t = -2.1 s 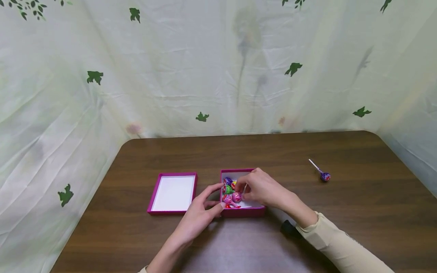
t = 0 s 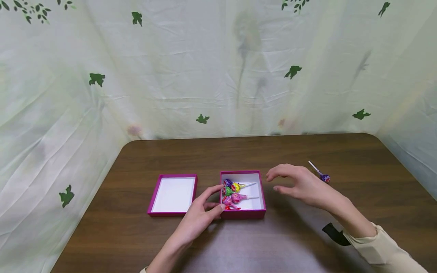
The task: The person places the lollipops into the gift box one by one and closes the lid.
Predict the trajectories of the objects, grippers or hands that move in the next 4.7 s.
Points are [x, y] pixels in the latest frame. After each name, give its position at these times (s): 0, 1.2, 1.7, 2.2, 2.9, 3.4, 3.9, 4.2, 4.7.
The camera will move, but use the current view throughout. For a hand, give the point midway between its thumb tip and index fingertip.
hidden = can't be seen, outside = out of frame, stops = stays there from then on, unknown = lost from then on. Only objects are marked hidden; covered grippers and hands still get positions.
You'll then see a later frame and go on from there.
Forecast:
purple lollipop: [325, 177] [325, 177] [324, 178] [319, 179] [311, 177] [300, 177] [287, 175] [273, 174] [245, 182]
right hand: [265, 186] [312, 177] [315, 179] [311, 181] [301, 179] [291, 179] [279, 177] [265, 178] [238, 185]

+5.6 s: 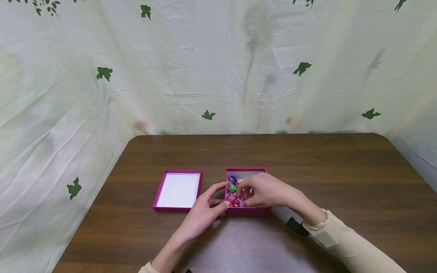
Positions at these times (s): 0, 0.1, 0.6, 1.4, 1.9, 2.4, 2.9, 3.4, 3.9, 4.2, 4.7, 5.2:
magenta gift box lid: [178, 190] [178, 190] [178, 190] [178, 190] [178, 190] [178, 190] [178, 190] [178, 190] [176, 196] [171, 197] [179, 186] [207, 180]
left hand: [224, 192] [224, 192] [224, 191] [224, 192] [224, 192] [206, 185] [153, 178] [150, 187] [151, 196] [146, 197] [150, 187] [177, 182]
right hand: [236, 202] [235, 203] [239, 202] [238, 201] [240, 193] [219, 196] [186, 200] [187, 196] [186, 197] [183, 199] [196, 188] [224, 180]

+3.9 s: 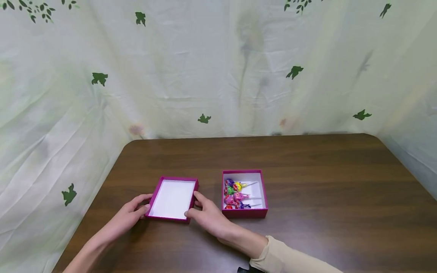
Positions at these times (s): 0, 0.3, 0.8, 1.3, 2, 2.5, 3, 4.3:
magenta gift box lid: [173, 199] [169, 200] [176, 189] [204, 183] [235, 176] [242, 172] [246, 176] [245, 189]
left hand: [148, 201] [142, 201] [147, 191] [174, 185] [205, 177] [212, 171] [215, 175] [217, 187]
right hand: [183, 200] [180, 202] [193, 190] [220, 182] [252, 170] [262, 169] [261, 172] [256, 185]

